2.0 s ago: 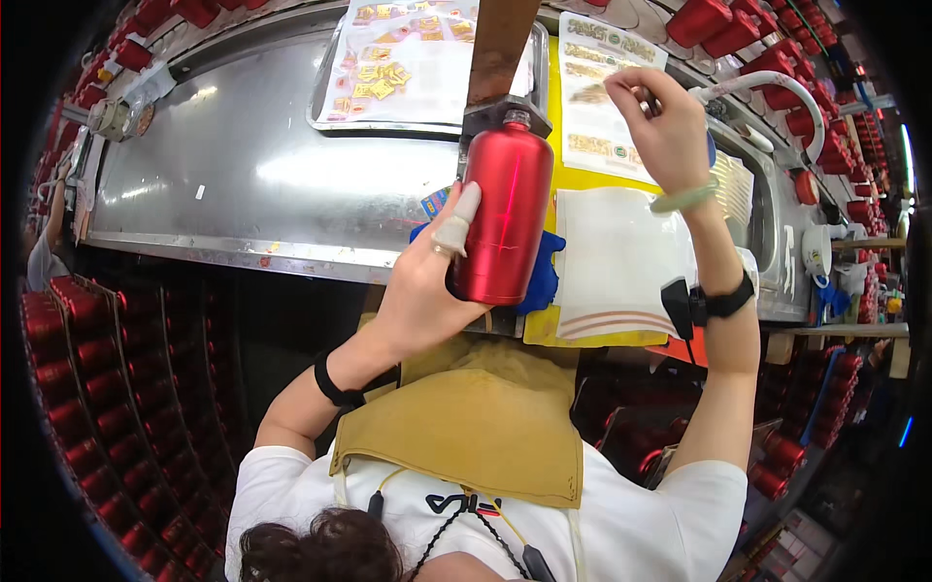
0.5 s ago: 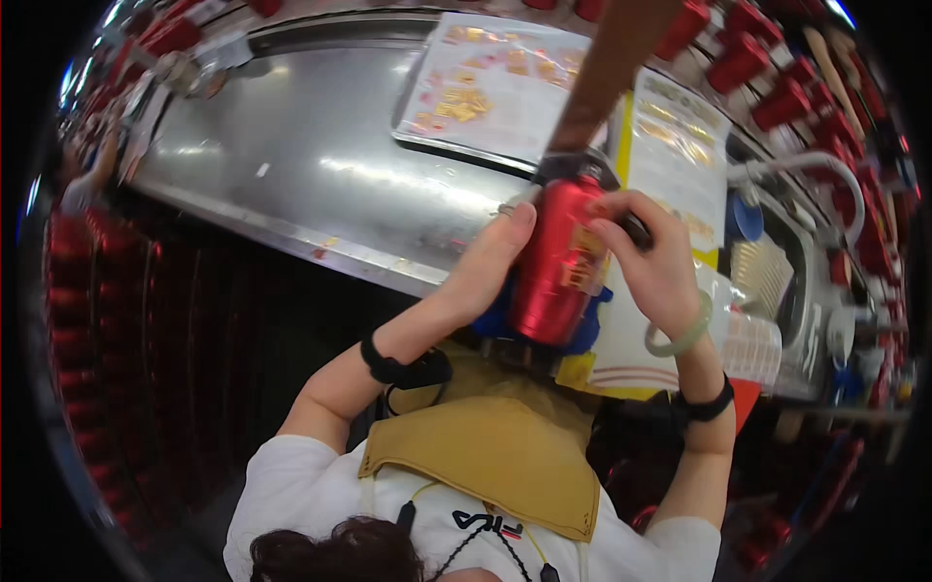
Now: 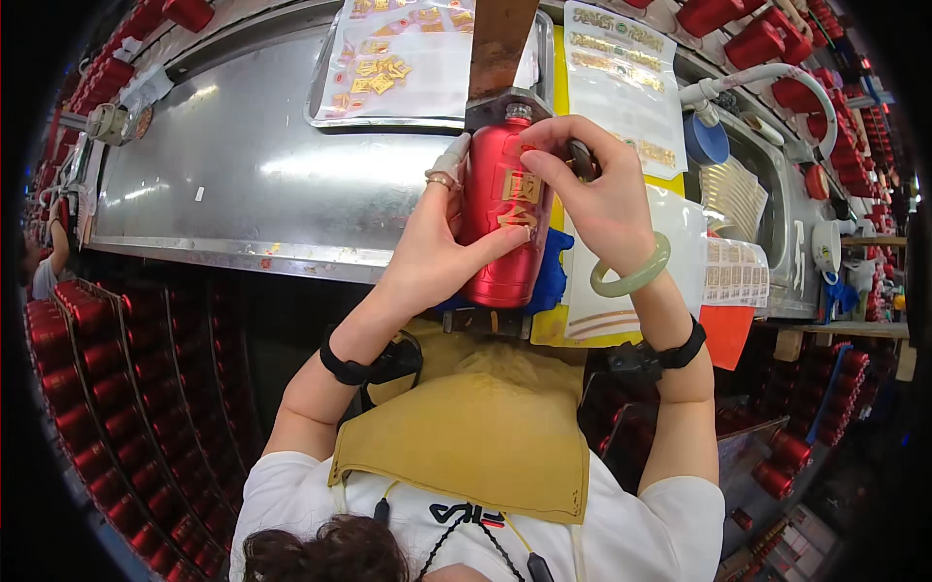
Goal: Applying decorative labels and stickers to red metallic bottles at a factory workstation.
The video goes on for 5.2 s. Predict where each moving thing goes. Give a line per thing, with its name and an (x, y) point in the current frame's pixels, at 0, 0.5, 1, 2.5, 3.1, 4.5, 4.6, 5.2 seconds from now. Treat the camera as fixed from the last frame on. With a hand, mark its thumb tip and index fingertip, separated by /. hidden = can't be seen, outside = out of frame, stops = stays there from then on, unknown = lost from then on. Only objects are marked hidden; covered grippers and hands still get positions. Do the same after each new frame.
dark green squeegee card: (581, 160) (579, 159) (578, 158) (584, 186) (564, 122) (575, 167) (575, 167) (530, 213)
right hand: (531, 158)/(528, 145) (526, 154)/(526, 144) (520, 156)/(524, 143) (523, 168)/(542, 136) (563, 104)/(568, 81) (512, 170)/(533, 134) (511, 169)/(532, 134) (531, 272)/(509, 256)

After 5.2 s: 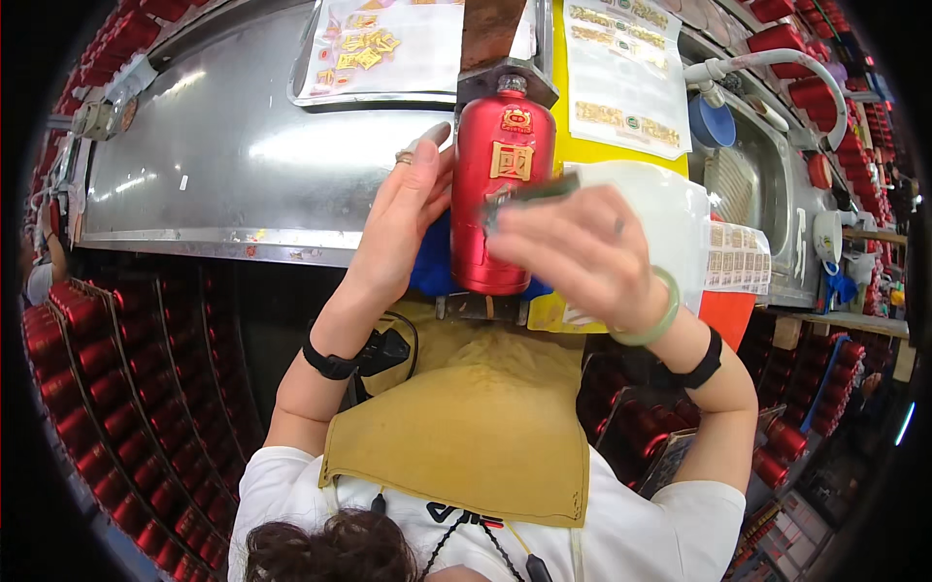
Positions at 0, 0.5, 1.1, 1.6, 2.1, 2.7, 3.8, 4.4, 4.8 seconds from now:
dark green squeegee card: (532, 195) (556, 181) (643, 147) (704, 127) (629, 262) (596, 247) stops
gold dragon band decal with green emblem: (629, 121) (629, 121) (633, 127) (657, 132) (507, 253) (506, 232) stops
left hand: (423, 138)/(450, 129) (482, 226)/(497, 139) (494, 327)/(515, 222) (462, 141)/(521, 76) (461, 258)/(471, 212) (453, 220)/(448, 191) (454, 224)/(449, 192) unknown
right hand: (532, 258)/(510, 242) (575, 162)/(590, 125) (657, 129)/(681, 123) (662, 128)/(673, 137) (568, 265)/(577, 261) (542, 241)/(546, 240) stops

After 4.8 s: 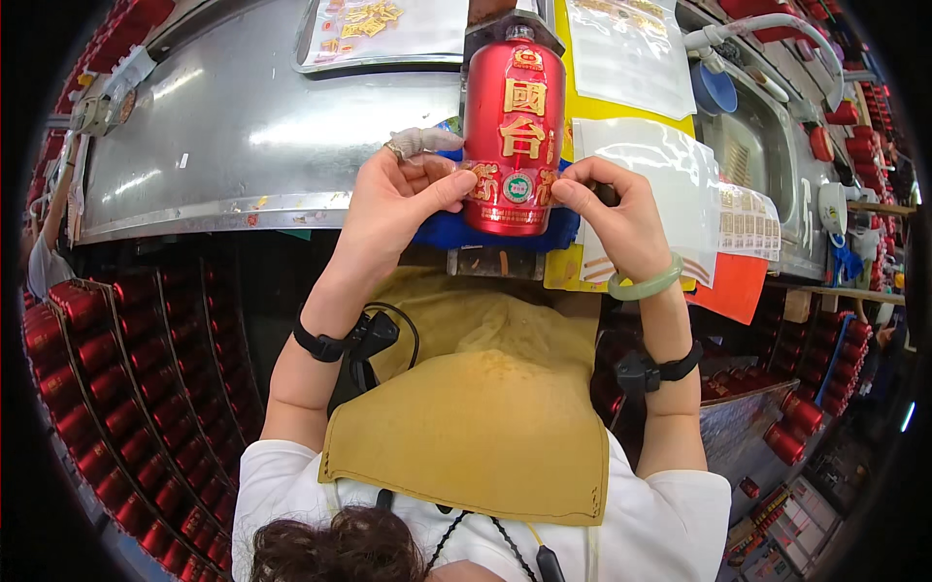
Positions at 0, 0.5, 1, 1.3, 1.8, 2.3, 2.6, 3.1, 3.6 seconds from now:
dark green squeegee card: (606, 194) (567, 203) (582, 204) (593, 204) (589, 188) (617, 166) (590, 188) (611, 173) (613, 166)
large gold two-character decal: (524, 105) (524, 105) (522, 104) (528, 89) (478, 105) (479, 102) (477, 106) hidden hidden
gold dragon band decal with green emblem: (517, 189) (514, 189) (518, 186) (533, 171) (502, 184) (515, 185) (501, 187) (522, 183) (531, 187)
left hand: (468, 177)/(457, 147) (463, 176)/(452, 147) (502, 256)/(467, 156) (511, 247)/(476, 156) (492, 220)/(461, 134) (528, 245)/(548, 180) (505, 216)/(459, 123) (522, 236)/(456, 103) (513, 171)/(472, 96)
right hand: (554, 186)/(553, 189) (586, 183)/(583, 155) (496, 235)/(569, 128) (507, 234)/(581, 125) (535, 186)/(550, 138) (619, 161)/(623, 126) (588, 175)/(590, 155) (621, 170)/(630, 136) (623, 173)/(635, 139)

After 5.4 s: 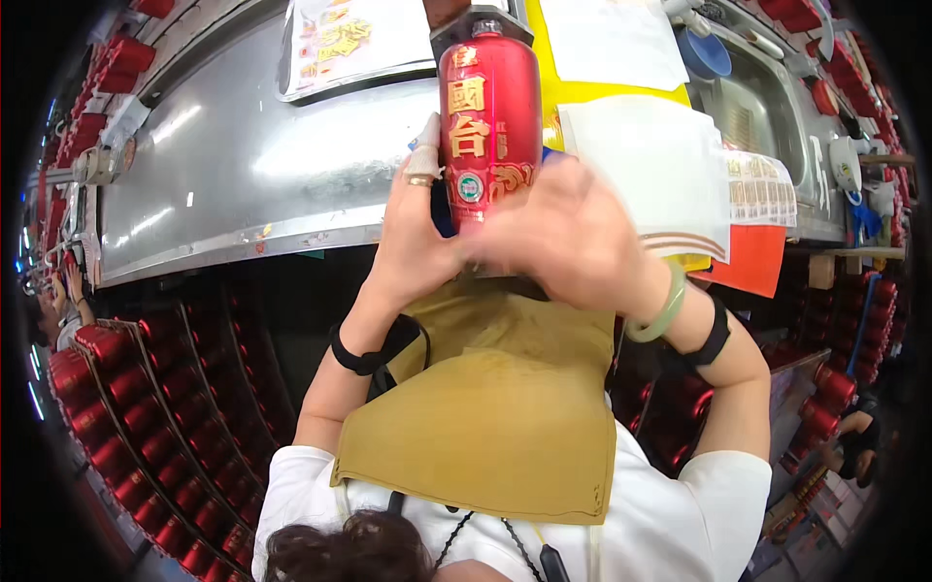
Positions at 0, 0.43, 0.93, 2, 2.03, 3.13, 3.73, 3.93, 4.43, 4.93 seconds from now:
dark green squeegee card: hidden (509, 126) (527, 141) hidden hidden (669, 226) (615, 255) (595, 235) (601, 233) (592, 232)
large gold two-character decal: (466, 105) (443, 108) (439, 116) hidden hidden hidden hidden hidden hidden hidden
gold dragon band decal with green emblem: (475, 186) (483, 182) (483, 185) (499, 181) (499, 177) (518, 172) stops
thin gold strip decal: (676, 234) (676, 234) (676, 234) (676, 234) (676, 234) (625, 232) (522, 242) (501, 225) (511, 225) (512, 223)
left hand: (503, 221)/(439, 117) (490, 212)/(424, 113) (483, 212)/(436, 112) (491, 213)/(437, 126) (493, 213)/(438, 127) (493, 209)/(458, 142) (463, 228)/(440, 148) (461, 218)/(436, 147) (478, 216)/(437, 146) (473, 231)/(478, 204)
right hand: (531, 217)/(511, 213) (541, 167)/(529, 158) (553, 151)/(540, 138) (523, 224)/(496, 210) (524, 220)/(495, 204) (639, 227)/(655, 219) (560, 231)/(559, 233) (544, 218)/(546, 218) stops

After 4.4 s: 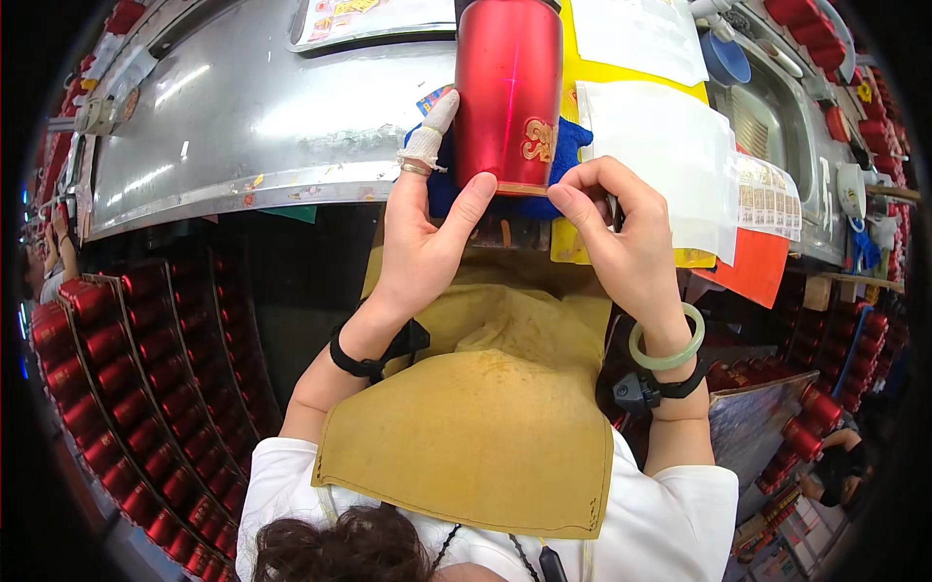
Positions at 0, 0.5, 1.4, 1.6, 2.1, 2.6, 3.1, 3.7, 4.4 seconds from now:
dark green squeegee card: (615, 211) (605, 209) (623, 205) (621, 202) (623, 204) (617, 201) (619, 202) (616, 201) (617, 185)
large gold two-character decal: hidden hidden hidden hidden (546, 61) (508, 57) (473, 59) hidden hidden
gold dragon band decal with green emblem: (537, 140) (535, 140) (511, 137) (517, 137) (513, 138) (504, 139) (512, 137) (486, 135) hidden
thin gold strip decal: (521, 189) (523, 187) (522, 186) (540, 187) (540, 187) (530, 185) (534, 185) (523, 186) (513, 185)
left hand: (487, 178)/(452, 102) (479, 195)/(489, 162) (481, 180)/(480, 166) (503, 188)/(516, 176) (502, 183)/(518, 176) (494, 183)/(509, 170) (487, 173)/(499, 164) (490, 182)/(498, 171) (476, 183)/(476, 165)
right hand: (555, 194)/(567, 196) (550, 193)/(561, 193) (567, 189)/(574, 194) (568, 188)/(577, 193) (565, 189)/(576, 194) (559, 190)/(570, 194) (559, 188)/(571, 191) (555, 186)/(567, 188) (557, 170)/(569, 178)

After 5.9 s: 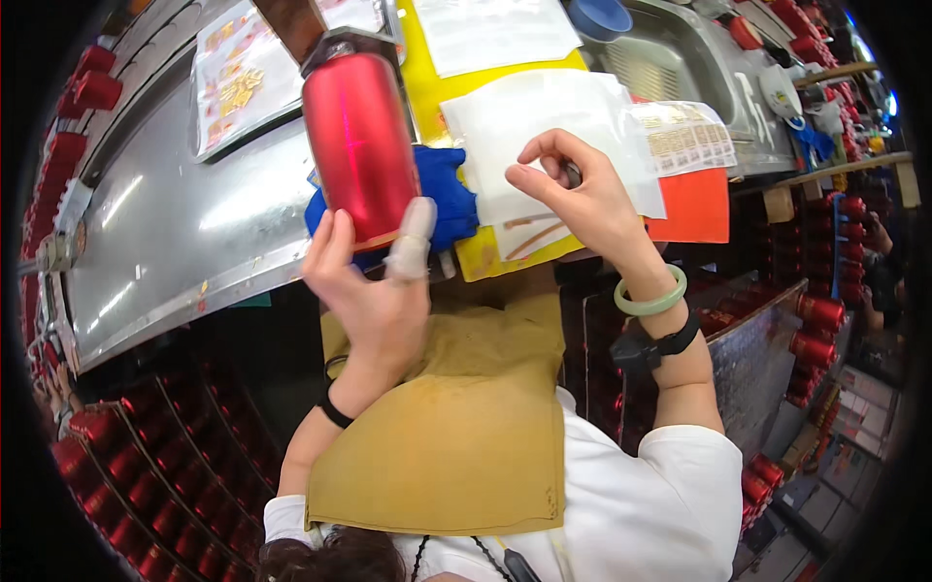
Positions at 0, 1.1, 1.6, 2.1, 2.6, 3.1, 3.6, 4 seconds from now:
dark green squeegee card: (571, 175) hidden hidden (439, 86) (442, 94) (442, 93) (460, 104) (412, 215)
thin gold strip decal: (377, 242) (397, 242) (392, 243) (394, 244) (393, 244) (394, 243) (392, 245) (373, 248)
square gold seal decal: hidden (541, 26) (372, 119) stops
left hand: (416, 239)/(342, 211) (407, 231)/(324, 152) (389, 160)/(344, 121) (383, 149)/(350, 113) (348, 134)/(350, 114) (350, 135)/(352, 118) (343, 134)/(342, 110) (362, 151)/(336, 108)
right hand: (515, 176)/(528, 169) (555, 30)/(552, 18) (375, 97)/(355, 63) (360, 97)/(405, 62) (362, 98)/(405, 61) (360, 99)/(402, 62) (462, 82)/(456, 62) (408, 187)/(401, 161)

